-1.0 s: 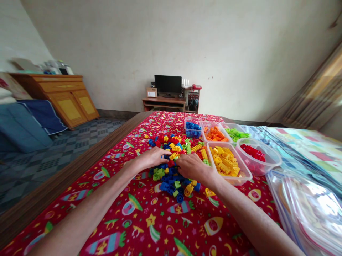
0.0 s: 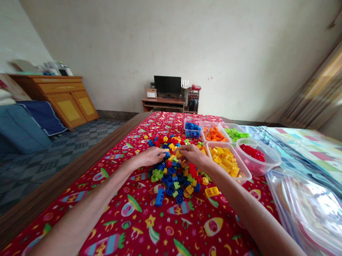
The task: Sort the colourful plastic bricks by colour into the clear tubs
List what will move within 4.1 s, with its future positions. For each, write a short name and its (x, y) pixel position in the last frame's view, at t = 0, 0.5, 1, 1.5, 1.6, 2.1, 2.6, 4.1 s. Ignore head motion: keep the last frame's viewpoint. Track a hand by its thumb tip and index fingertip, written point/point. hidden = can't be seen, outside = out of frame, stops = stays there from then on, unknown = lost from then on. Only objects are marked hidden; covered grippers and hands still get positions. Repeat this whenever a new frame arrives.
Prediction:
handful of blue bricks: hidden (183, 152) (182, 153) (158, 146) (156, 146) (156, 152) (161, 152) (179, 153)
left hand: (166, 155)/(165, 161) (166, 152)/(166, 159) (166, 161)/(167, 157) (162, 148)/(161, 149) (162, 145)/(159, 147) (162, 156)/(162, 156) (165, 154)/(164, 156) (181, 155)/(185, 150)
right hand: (180, 153)/(171, 155) (182, 143)/(178, 146) (182, 151)/(176, 144) (176, 162)/(175, 162) (175, 166)/(174, 165) (174, 166)/(175, 163) (177, 165)/(175, 164) (181, 145)/(180, 148)

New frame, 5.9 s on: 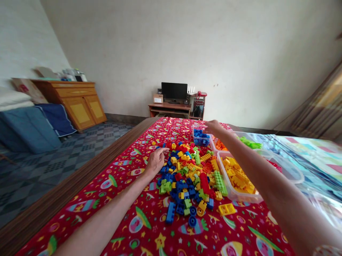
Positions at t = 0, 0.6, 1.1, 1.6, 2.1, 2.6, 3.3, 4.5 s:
handful of green bricks: hidden hidden hidden hidden hidden (192, 159) hidden (212, 152)
pile of mixed colourful bricks: (187, 176) (187, 176) (184, 183) (186, 181) stops
left hand: (164, 155)/(170, 151) (163, 154)/(167, 147) (170, 156)/(174, 156) (174, 156)/(178, 157) (174, 154)/(178, 153) (179, 151)/(182, 151) (179, 157)/(183, 156) (191, 157)/(199, 159)

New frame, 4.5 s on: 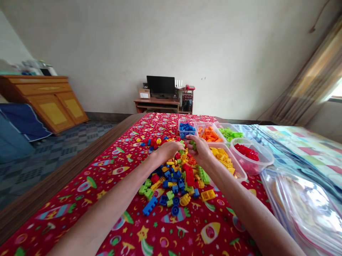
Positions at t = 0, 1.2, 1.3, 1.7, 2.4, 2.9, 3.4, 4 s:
handful of green bricks: (192, 144) (194, 144) (194, 144) (193, 145) (192, 144) (188, 147) (196, 136) (233, 119)
left hand: (176, 151)/(183, 153) (176, 152)/(184, 153) (176, 151)/(181, 152) (173, 149)/(175, 150) (177, 138)/(178, 134) (189, 141)/(191, 140) (181, 132)/(185, 136) (176, 130)/(180, 135)
right hand: (188, 137)/(187, 138) (189, 135)/(188, 136) (189, 136)/(188, 137) (188, 137)/(188, 138) (191, 133)/(191, 137) (188, 133)/(187, 138) (190, 129)/(194, 132) (225, 122)/(229, 122)

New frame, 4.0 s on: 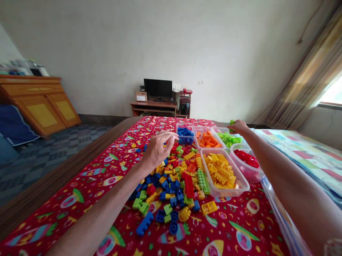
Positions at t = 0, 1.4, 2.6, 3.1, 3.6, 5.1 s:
handful of green bricks: (232, 124) (231, 140) (231, 140) (231, 140) (231, 140) hidden
handful of red bricks: hidden hidden (179, 154) (188, 153) (183, 157) (189, 156)
left hand: (176, 137)/(180, 142) (163, 154)/(165, 151) (167, 157)/(168, 157) (167, 149)/(172, 149) (172, 156)/(176, 156) (191, 148)/(192, 137)
right hand: (225, 127)/(228, 127) (181, 174)/(176, 174) (178, 151)/(177, 153) (186, 145)/(187, 148) (181, 153)/(180, 153) (182, 146)/(186, 151)

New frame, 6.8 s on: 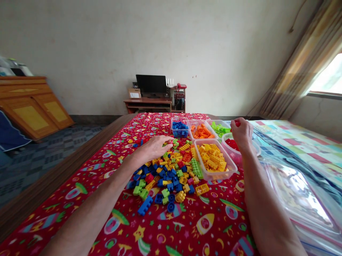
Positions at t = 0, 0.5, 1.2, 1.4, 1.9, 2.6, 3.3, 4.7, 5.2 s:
handful of red bricks: (237, 124) (236, 132) (235, 146) (235, 146) (235, 146) (235, 146) hidden hidden hidden
handful of yellow bricks: hidden hidden hidden hidden hidden (168, 156) (164, 151) (170, 152) (180, 144)
pile of mixed colourful bricks: (166, 173) (166, 173) (164, 169) (164, 169) (164, 164) (168, 168) stops
left hand: (172, 144)/(175, 141) (170, 143)/(172, 141) (160, 141)/(162, 139) (160, 141)/(162, 139) (161, 141)/(164, 140) (165, 162)/(169, 158) (165, 152)/(168, 153) (171, 157)/(172, 154) (177, 140)/(175, 143)
right hand: (233, 122)/(231, 124) (220, 120)/(217, 122) (161, 207)/(149, 183) (141, 221)/(129, 198) (155, 178)/(150, 170) (174, 167)/(173, 161) (184, 152)/(179, 153) (177, 147)/(175, 152) (180, 138)/(181, 138)

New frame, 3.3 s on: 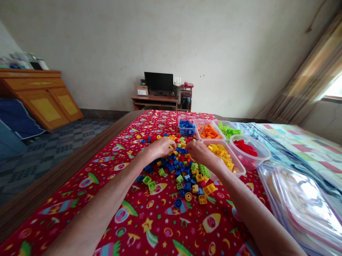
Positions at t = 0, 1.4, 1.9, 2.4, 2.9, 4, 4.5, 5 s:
handful of yellow bricks: (172, 148) (177, 150) (188, 142) (187, 142) (188, 147) (220, 153) stops
left hand: (172, 149)/(175, 150) (179, 155)/(179, 152) (187, 138)/(184, 141) (187, 139)/(188, 140) (186, 144)/(191, 135) (175, 136)/(180, 136) (178, 153)/(181, 155) (170, 146)/(175, 146)
right hand: (191, 150)/(186, 151) (185, 145)/(182, 149) (189, 137)/(190, 136) (191, 135)/(189, 137) (191, 135)/(187, 139) unknown

